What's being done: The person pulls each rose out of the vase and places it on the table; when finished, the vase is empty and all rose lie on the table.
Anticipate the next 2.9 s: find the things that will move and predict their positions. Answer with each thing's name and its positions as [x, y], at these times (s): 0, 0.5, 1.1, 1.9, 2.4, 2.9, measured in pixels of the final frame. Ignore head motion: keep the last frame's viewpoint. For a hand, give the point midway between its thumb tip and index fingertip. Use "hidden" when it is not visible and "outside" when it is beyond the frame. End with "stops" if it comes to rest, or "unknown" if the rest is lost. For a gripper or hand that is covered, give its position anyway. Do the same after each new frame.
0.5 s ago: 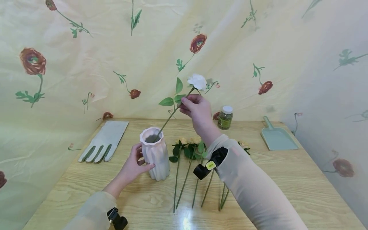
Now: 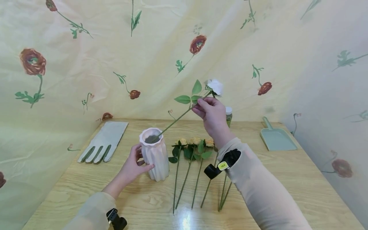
white rose with green stem: [192, 107] [210, 109] [231, 125] [256, 153] [260, 164] [253, 173]
right hand: [206, 99] [226, 101] [244, 118] [265, 142] [268, 153] [260, 162]

